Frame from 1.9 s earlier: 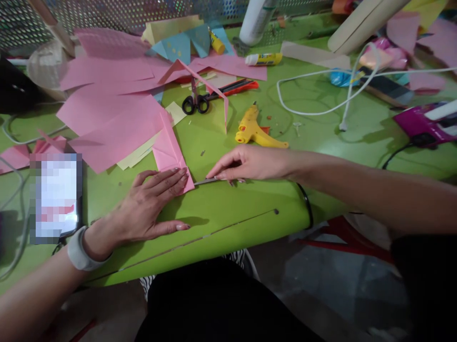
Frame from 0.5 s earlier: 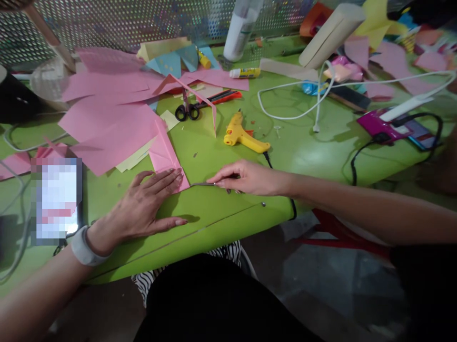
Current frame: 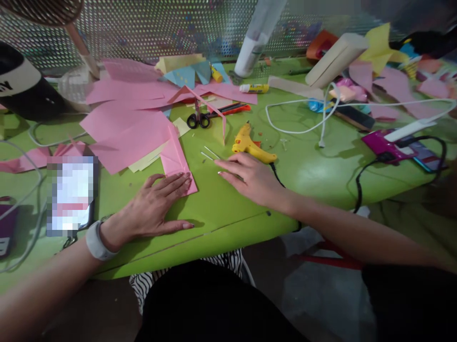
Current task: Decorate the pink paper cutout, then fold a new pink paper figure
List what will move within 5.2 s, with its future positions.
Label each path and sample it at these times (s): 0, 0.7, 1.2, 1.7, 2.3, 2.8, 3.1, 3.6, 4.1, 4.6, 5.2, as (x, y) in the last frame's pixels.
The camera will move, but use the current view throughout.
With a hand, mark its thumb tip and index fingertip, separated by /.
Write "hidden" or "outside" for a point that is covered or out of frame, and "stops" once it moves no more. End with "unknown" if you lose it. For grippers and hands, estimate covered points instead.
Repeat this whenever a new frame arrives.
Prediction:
folded pink paper figure: (176, 158) (174, 159) (177, 163) (177, 160) (176, 162) (174, 164) (174, 165) (175, 166) (174, 172) (174, 174) (163, 169)
left hand: (190, 228)/(195, 183) (191, 231)/(194, 182) (198, 240)/(196, 198) (199, 246)/(194, 195) (190, 248)/(190, 190) (190, 251)/(185, 193) (188, 251)/(184, 193) (183, 245)/(178, 199) (181, 248)/(180, 201) (158, 192)/(161, 187) (150, 170)/(169, 182)
right hand: (222, 174)/(214, 165) (198, 214)/(193, 189) (198, 211)/(195, 192) (197, 207)/(195, 189) (197, 207)/(193, 188) (189, 225)/(187, 192) (191, 226)/(188, 192) (196, 225)/(188, 191) (199, 223)/(190, 194) (181, 183)/(190, 176) (207, 170)/(205, 170)

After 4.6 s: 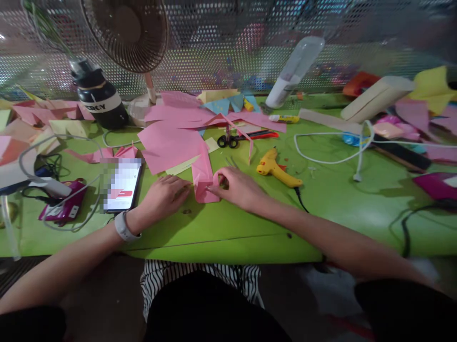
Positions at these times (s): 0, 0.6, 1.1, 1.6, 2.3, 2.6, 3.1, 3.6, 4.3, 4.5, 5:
folded pink paper figure: (204, 179) (200, 171) (193, 170) (195, 174) (195, 173) (193, 181) (212, 196) (210, 197) (210, 198) (211, 197) (209, 194)
left hand: (189, 190)/(191, 187) (190, 170)/(200, 183) (204, 184)/(200, 189) (206, 190)/(204, 189) (202, 180)/(197, 189) (200, 187)/(206, 191) (201, 206)/(209, 198) (202, 203)/(202, 202) (204, 204)/(214, 196) (203, 203)/(215, 196) (203, 198)/(208, 189)
right hand: (208, 187)/(216, 183) (237, 176)/(234, 177) (223, 184)/(215, 173) (220, 181)/(211, 172) (208, 207)/(200, 199) (216, 195)/(209, 190) (230, 207)/(221, 205) (224, 197)/(218, 196) (219, 189)/(221, 192) stops

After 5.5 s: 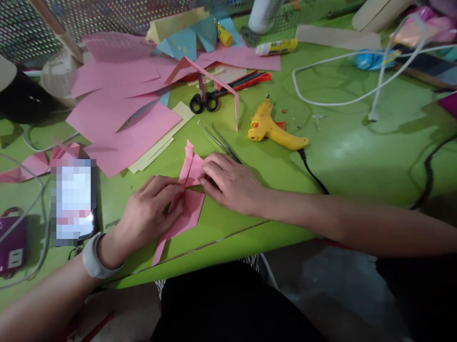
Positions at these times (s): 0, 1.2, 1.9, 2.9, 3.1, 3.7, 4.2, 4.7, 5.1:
folded pink paper figure: (188, 194) (190, 184) (191, 186) (190, 186) (190, 186) (190, 188) (184, 196) (184, 192) (179, 190)
left hand: (180, 200)/(186, 192) (191, 207)/(191, 193) (191, 205)/(194, 185) (193, 206)/(191, 190) (193, 207)/(191, 190) (193, 207)/(192, 188) (188, 187)/(179, 188) (197, 187)/(175, 191) (191, 187)/(173, 191)
right hand: (200, 178)/(203, 181) (206, 177)/(201, 175) (203, 201)/(199, 182) (196, 186)/(213, 194) (192, 187)/(208, 193) (209, 187)/(225, 189) (196, 180)/(217, 189) (198, 177)/(217, 188) (196, 183)/(218, 191)

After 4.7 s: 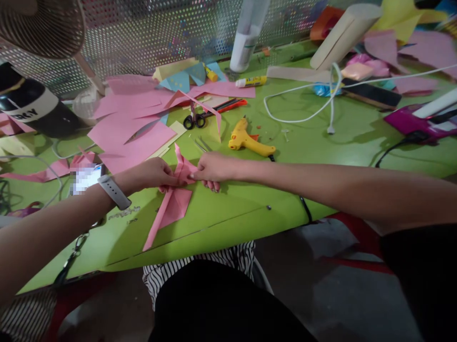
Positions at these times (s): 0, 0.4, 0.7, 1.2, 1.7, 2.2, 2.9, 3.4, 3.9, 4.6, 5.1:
folded pink paper figure: (176, 190) (172, 187) (171, 188) (171, 188) (164, 187) (164, 188) (173, 189) (176, 201) (181, 201) (185, 194) (185, 194)
left hand: (187, 185)/(169, 189) (182, 186)/(168, 189) (179, 187)/(166, 188) (173, 183)/(162, 185) (166, 182)/(154, 183) (165, 177)/(153, 182) (156, 208)/(166, 205) (160, 206)/(165, 201) (165, 199)/(168, 199) (163, 204)/(169, 196) (163, 202)/(169, 198)
right hand: (188, 178)/(203, 187) (187, 183)/(204, 189) (186, 188)/(203, 192) (182, 189)/(202, 193) (177, 188)/(203, 193) (175, 184)/(203, 193) (187, 151)/(209, 165) (178, 198)/(179, 197) (181, 198)/(180, 198) (181, 194)/(186, 194) (177, 194)/(183, 194)

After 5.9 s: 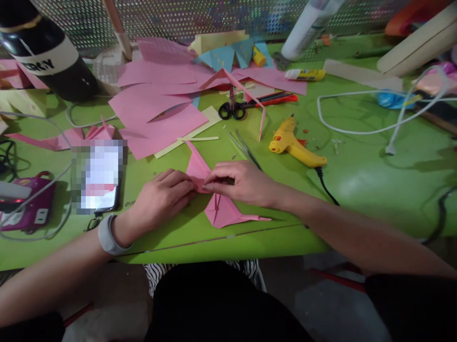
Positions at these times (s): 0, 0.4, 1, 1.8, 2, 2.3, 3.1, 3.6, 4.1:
left hand: (193, 194)/(198, 190) (195, 191)/(197, 192) (201, 190)/(200, 180) (188, 199)/(198, 189) (190, 204)/(199, 191) (192, 207)/(197, 191) (194, 207)/(198, 189) (193, 205)/(201, 190) (191, 206)/(202, 190)
right hand: (206, 186)/(206, 188) (211, 182)/(209, 183) (212, 189)/(209, 188) (205, 187)/(204, 186) (204, 186)/(203, 185) (203, 186)/(203, 185) (223, 183)/(210, 184) (221, 210)/(203, 192) (219, 218)/(199, 187)

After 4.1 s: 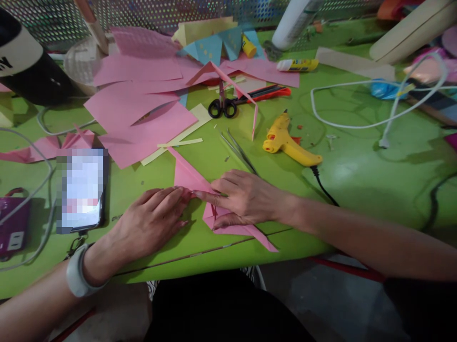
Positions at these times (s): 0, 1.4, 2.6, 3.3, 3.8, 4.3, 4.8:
folded pink paper figure: (206, 196) (209, 201) (213, 202) (212, 202) (215, 200) (214, 205) (213, 204)
left hand: (183, 218)/(194, 199) (192, 225)/(188, 201) (202, 199)/(187, 209) (203, 198)/(188, 209) (198, 203)/(195, 189) (201, 202)/(195, 202) (199, 200)/(194, 201)
right hand: (214, 230)/(191, 196) (193, 202)/(215, 204) (205, 198)/(219, 204) (206, 196)/(216, 202) (210, 190)/(218, 199) (207, 196)/(218, 194) (208, 196)/(212, 190)

